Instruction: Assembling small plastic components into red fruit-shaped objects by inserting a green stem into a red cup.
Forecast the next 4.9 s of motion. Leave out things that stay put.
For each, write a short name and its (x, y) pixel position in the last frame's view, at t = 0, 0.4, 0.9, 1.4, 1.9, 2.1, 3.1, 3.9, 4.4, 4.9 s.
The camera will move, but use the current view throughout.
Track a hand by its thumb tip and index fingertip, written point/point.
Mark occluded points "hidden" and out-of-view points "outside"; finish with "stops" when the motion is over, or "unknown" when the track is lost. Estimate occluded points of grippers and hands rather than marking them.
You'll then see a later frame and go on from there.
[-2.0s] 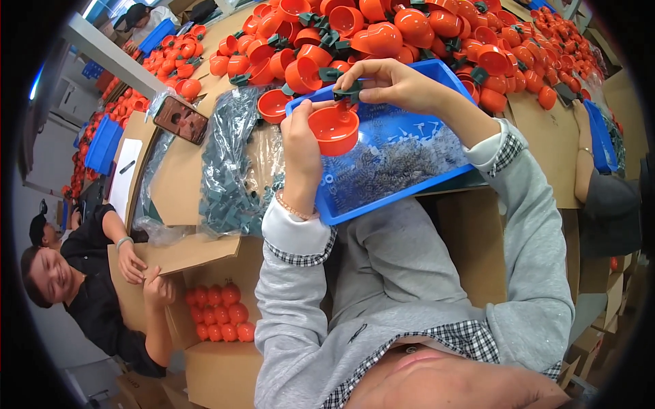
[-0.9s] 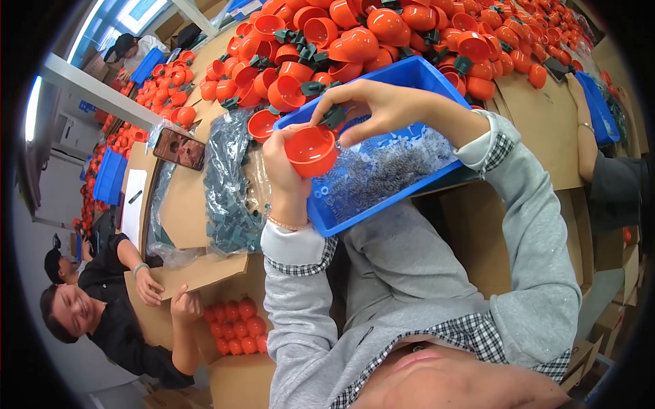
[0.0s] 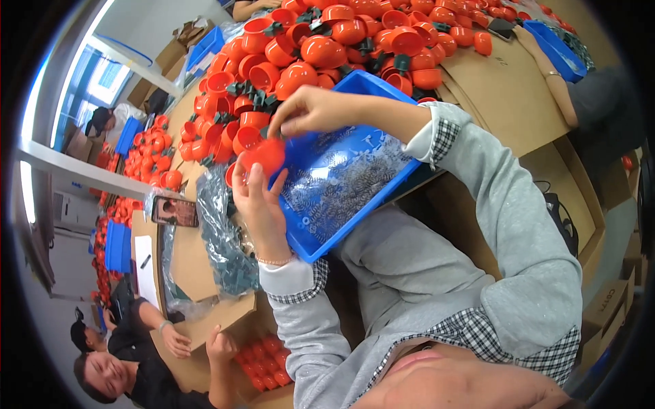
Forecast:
red plastic cup: hidden hidden hidden hidden (292, 349) (273, 312) (303, 172) (305, 173) (310, 181) (310, 178)
left hand: (256, 164)/(255, 152) (242, 183)/(243, 174) (305, 327)/(308, 326) (280, 333)/(257, 339) (275, 351)/(285, 328) (259, 331)/(260, 283) (281, 153)/(288, 148) (283, 154)/(288, 147) (282, 153)/(291, 150) (285, 153)/(292, 151)
right hand: (284, 135)/(273, 136) (314, 149)/(303, 146) (339, 153)/(331, 146) (317, 145)/(314, 140) (341, 141)/(341, 142) (358, 146)/(358, 142) (292, 137)/(290, 134) (293, 141)/(292, 139) (312, 178)/(307, 172) (305, 172)/(307, 165)

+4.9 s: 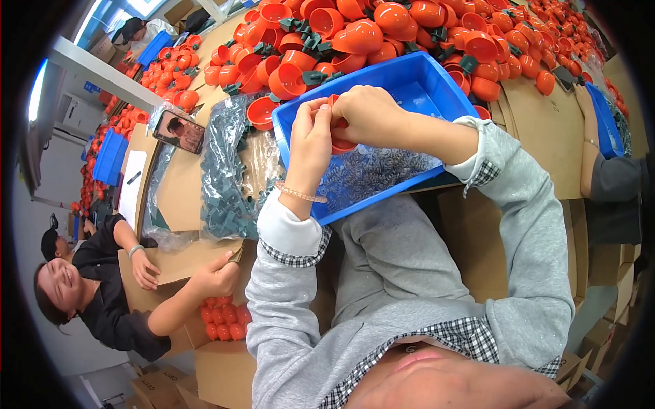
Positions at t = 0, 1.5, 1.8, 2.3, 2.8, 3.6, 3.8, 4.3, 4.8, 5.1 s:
red plastic cup: (341, 138) (336, 135) (332, 132) (331, 127) (333, 128) (339, 129) (337, 132) (295, 216) (273, 298) (279, 284)
small metal spring: hidden (335, 86) (330, 98) (332, 99) (329, 100) (349, 98) (348, 100) (307, 175) (280, 271) (288, 257)
left hand: (324, 104)/(331, 105) (322, 104)/(330, 104) (314, 107)/(326, 102) (312, 104)/(327, 97) (311, 104)/(328, 97) (319, 105)/(341, 90) (320, 106)/(341, 92) (271, 195)/(296, 169) (258, 286)/(272, 261) (268, 272)/(282, 251)
right hand: (338, 131)/(341, 125) (345, 85)/(339, 81) (338, 94)/(325, 84) (337, 98)/(331, 89) (337, 99)/(332, 88) (357, 147)/(354, 134) (356, 133)/(353, 122) (315, 112)/(316, 105) (280, 228)/(275, 207) (241, 166)/(236, 169)

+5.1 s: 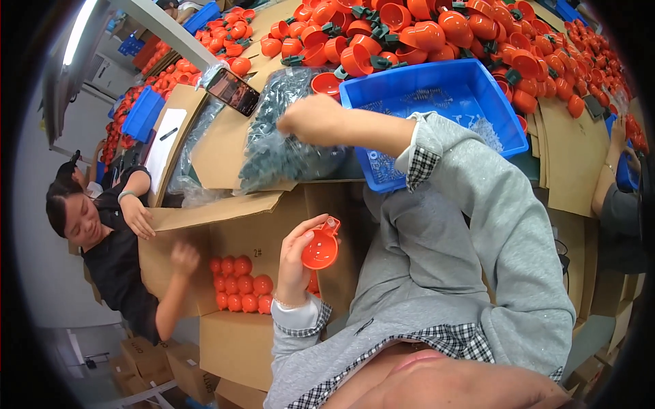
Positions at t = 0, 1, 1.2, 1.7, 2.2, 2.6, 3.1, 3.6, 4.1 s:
red plastic cup: (318, 248) (326, 224) (332, 193) (381, 109) (376, 108) stops
dark green plastic stem: hidden (284, 128) (309, 105) (390, 64) (388, 68) (387, 73) (388, 83) stops
small metal spring: (332, 223) (343, 192) (346, 157) (391, 85) (385, 85) hidden hidden hidden hidden
left hand: (310, 234)/(325, 217) (315, 211)/(338, 186) (319, 178)/(338, 150) (362, 84)/(382, 83) (351, 87)/(376, 83) (351, 86)/(372, 82) (348, 91)/(372, 88) (343, 93)/(365, 88) (345, 91)/(366, 85)
right hand: (298, 129)/(292, 131) (308, 130)/(286, 125) (319, 113)/(303, 105) (397, 73)/(379, 61) (398, 78)/(375, 63) (397, 83)/(376, 70) (398, 92)/(378, 83) stops

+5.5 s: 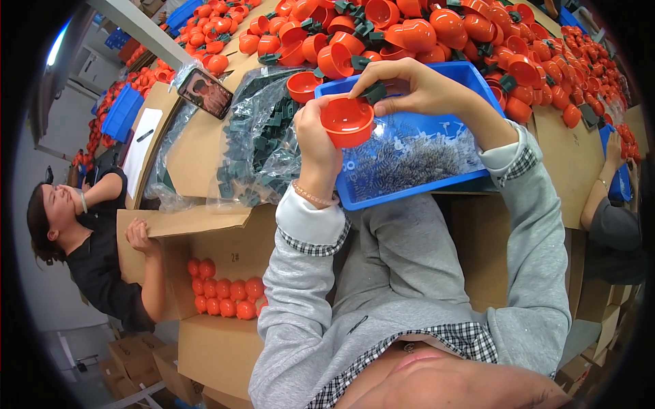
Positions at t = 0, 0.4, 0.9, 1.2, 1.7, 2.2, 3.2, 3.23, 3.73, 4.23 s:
red plastic cup: (347, 121) (344, 104) (337, 109) (342, 102) (346, 105) (346, 54) hidden hidden hidden hidden
dark green plastic stem: (375, 92) (376, 79) (364, 83) (363, 77) (365, 86) (386, 46) hidden hidden hidden hidden
red plastic cup: hidden hidden hidden hidden hidden hidden hidden hidden (282, 202) (354, 106)
left hand: (312, 99)/(343, 93) (358, 96)/(343, 81) (344, 91)/(338, 91) (369, 105)/(335, 83) (371, 108)/(338, 82) (329, 132)/(292, 104) (231, 272)/(219, 275) (227, 269)/(220, 275) (277, 216)/(284, 158) (342, 75)/(366, 76)
right hand: (376, 113)/(357, 97) (374, 99)/(359, 83) (371, 94)/(352, 84) (377, 87)/(352, 67) (378, 100)/(354, 81) (389, 59)/(374, 40) (469, 10)/(467, 7) (462, 9)/(454, 6) (393, 126)/(387, 116) (397, 111)/(389, 104)

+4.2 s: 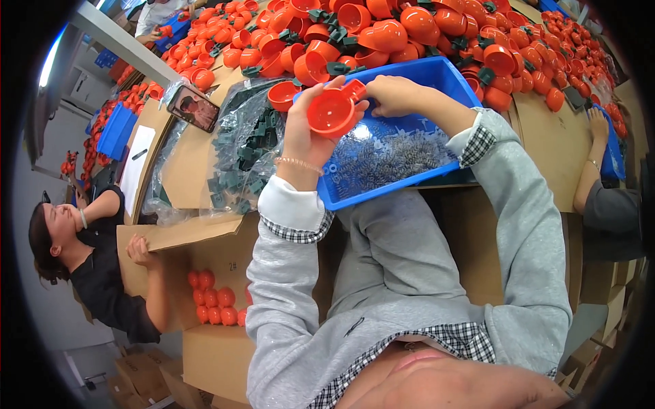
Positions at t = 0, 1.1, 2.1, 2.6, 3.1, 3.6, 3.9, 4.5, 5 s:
red plastic cup: (332, 111) (344, 115) (331, 120) (317, 120) (326, 129) (338, 126) (341, 123) (334, 120) (342, 116)
left hand: (317, 83)/(341, 82) (319, 94)/(343, 90) (320, 93)/(339, 89) (320, 94)/(322, 89) (326, 101)/(330, 96) (330, 99)/(339, 87) (329, 97)/(343, 87) (314, 94)/(328, 83) (324, 93)/(339, 84)
right hand: (378, 112)/(370, 106) (387, 100)/(384, 97) (351, 103)/(343, 94) (333, 100)/(323, 92) (334, 110)/(334, 103) (425, 115)/(418, 111) (427, 132)/(413, 124) (368, 119)/(363, 116) (352, 87)/(352, 77)

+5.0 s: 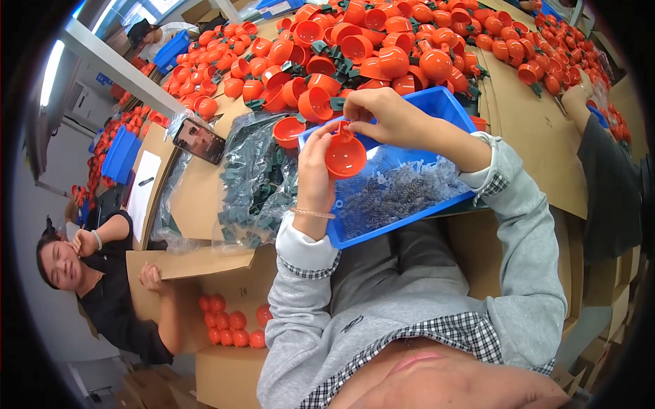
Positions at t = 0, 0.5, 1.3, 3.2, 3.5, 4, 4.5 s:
red plastic cup: (344, 155) (309, 194) (297, 217) (337, 150) (338, 151) (330, 157) (324, 143)
dark green plastic stem: hidden hidden hidden (350, 115) (351, 116) (351, 131) (354, 119)
small metal spring: (345, 126) (315, 159) (306, 181) hidden hidden hidden hidden
left hand: (326, 134)/(340, 122) (281, 176)/(301, 153) (268, 198)/(296, 174) (310, 128)/(332, 122) (312, 128)/(335, 123) (304, 134)/(324, 130) (342, 137)/(329, 125)
right hand: (353, 127)/(353, 117) (302, 136)/(295, 128) (297, 113)/(289, 114) (365, 127)/(338, 112) (365, 127)/(339, 112) (358, 149)/(334, 134) (354, 139)/(340, 121)

